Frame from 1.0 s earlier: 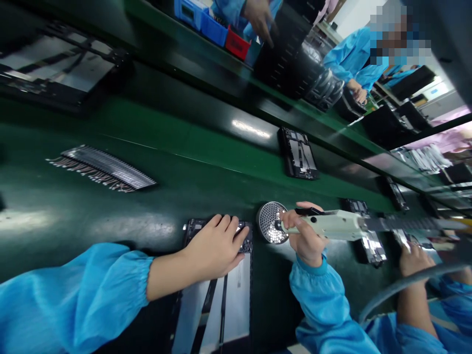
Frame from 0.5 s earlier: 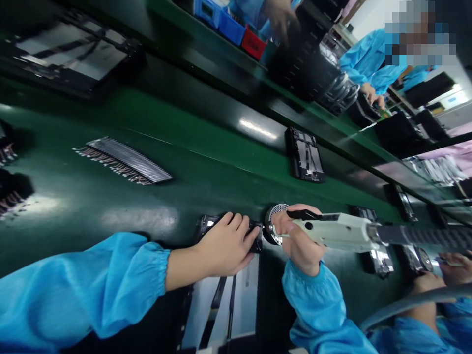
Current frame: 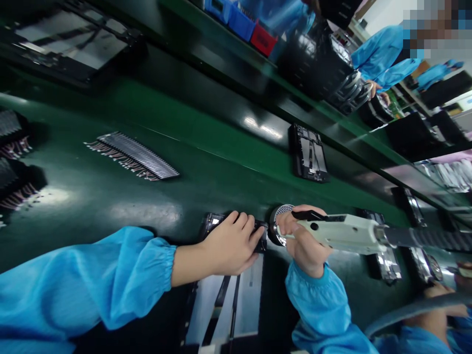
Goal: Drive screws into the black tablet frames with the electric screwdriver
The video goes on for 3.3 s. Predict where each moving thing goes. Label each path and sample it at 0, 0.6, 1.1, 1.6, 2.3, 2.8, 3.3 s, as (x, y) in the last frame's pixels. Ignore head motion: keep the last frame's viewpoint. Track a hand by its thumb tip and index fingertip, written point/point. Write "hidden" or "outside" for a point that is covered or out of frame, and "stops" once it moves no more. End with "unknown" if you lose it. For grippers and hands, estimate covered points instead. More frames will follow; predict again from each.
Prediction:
white electric screwdriver: (341, 233) (349, 233) (358, 241) (353, 238) (357, 261) (342, 260) (344, 265)
right hand: (292, 223)/(298, 213) (299, 225)/(307, 212) (312, 230)/(318, 221) (310, 230)/(316, 221) (295, 244)/(300, 230) (288, 242)/(290, 230) (282, 242)/(286, 237)

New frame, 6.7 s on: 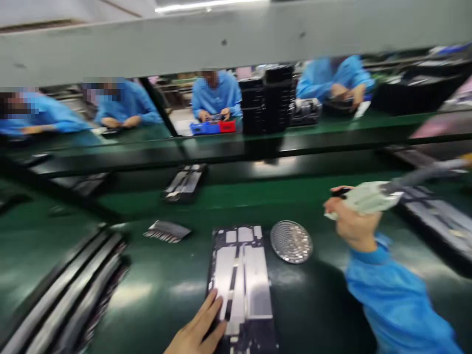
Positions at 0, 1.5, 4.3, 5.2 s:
white electric screwdriver: (365, 199) (358, 198) (304, 233) (278, 224)
left hand: (217, 347)/(228, 323) (254, 230)/(256, 230) (262, 276)/(264, 254) (265, 278)/(265, 253)
right hand: (327, 202)/(336, 195) (326, 201)/(334, 196) (280, 236)/(279, 226) (262, 231)/(254, 222)

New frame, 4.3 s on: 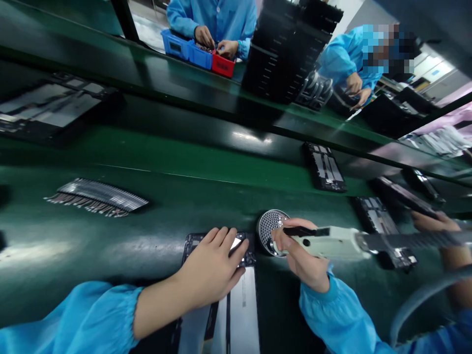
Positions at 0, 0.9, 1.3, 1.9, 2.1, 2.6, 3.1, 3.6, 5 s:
white electric screwdriver: (330, 243) (321, 235) (312, 230) (312, 227) (312, 229) (345, 237) (335, 233) (335, 232) (307, 261)
right hand: (290, 236)/(293, 225) (273, 229)/(272, 217) (267, 227)/(268, 217) (266, 225)/(268, 222) (265, 228)/(266, 222) (300, 230)/(304, 220) (294, 227)/(297, 218) (295, 227)/(297, 218) (260, 250)/(259, 244)

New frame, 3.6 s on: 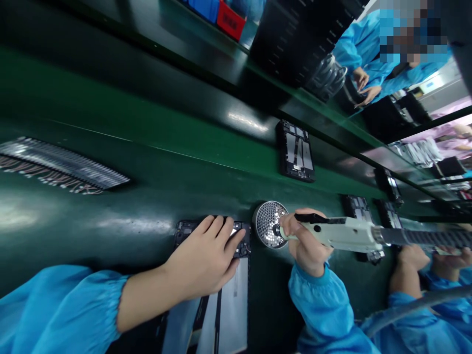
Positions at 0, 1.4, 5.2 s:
white electric screwdriver: (341, 233) (325, 269) (386, 219)
black tablet frame: (296, 151) (296, 151) (255, 126)
left hand: (239, 256)/(243, 230) (244, 259)/(243, 229) (235, 151)/(237, 139)
right hand: (296, 223)/(301, 215) (263, 247)/(265, 243) (358, 207)/(366, 204)

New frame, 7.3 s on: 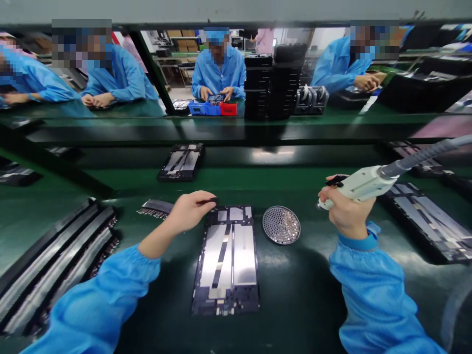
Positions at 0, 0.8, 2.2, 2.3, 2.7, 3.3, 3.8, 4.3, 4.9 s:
white electric screwdriver: (360, 186) (350, 188) (309, 202) (310, 201) (309, 200) (308, 203) (278, 207) (275, 206) (279, 206)
left hand: (213, 203)/(212, 203) (252, 225)/(254, 215) (258, 255)/(258, 237) (259, 256)/(259, 238) (259, 258)/(259, 239) (259, 257)/(259, 238) stops
right hand: (324, 188)/(333, 185) (317, 190)/(324, 185) (285, 208)/(285, 199) (285, 208)/(284, 198) (285, 208)/(284, 199) (287, 209)/(285, 198) (258, 218)/(253, 206) (257, 215)/(252, 206) (258, 214)/(256, 208)

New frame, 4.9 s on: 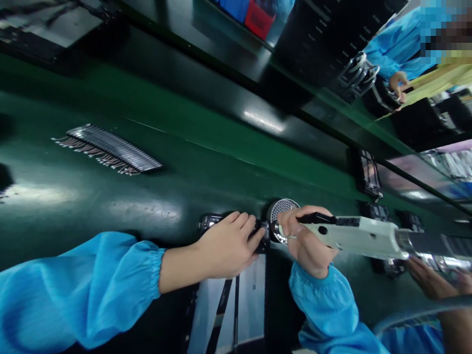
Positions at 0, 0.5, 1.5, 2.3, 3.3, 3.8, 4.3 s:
white electric screwdriver: (355, 236) (374, 234) (368, 230) (363, 271) (359, 277) (438, 278) outside
black tablet frame: (229, 288) (229, 288) (229, 288) (229, 288) (229, 288) (231, 280) (245, 131)
left hand: (259, 254)/(262, 228) (258, 254)/(266, 230) (258, 255)/(260, 226) (261, 257)/(261, 222) (261, 256)/(261, 222) (241, 334)/(249, 324) (235, 168)/(241, 159)
right hand: (295, 222)/(302, 216) (321, 221)/(331, 212) (321, 220)/(330, 208) (293, 249)/(300, 235) (288, 251)/(295, 240) (358, 246)/(375, 225) (402, 235)/(410, 242)

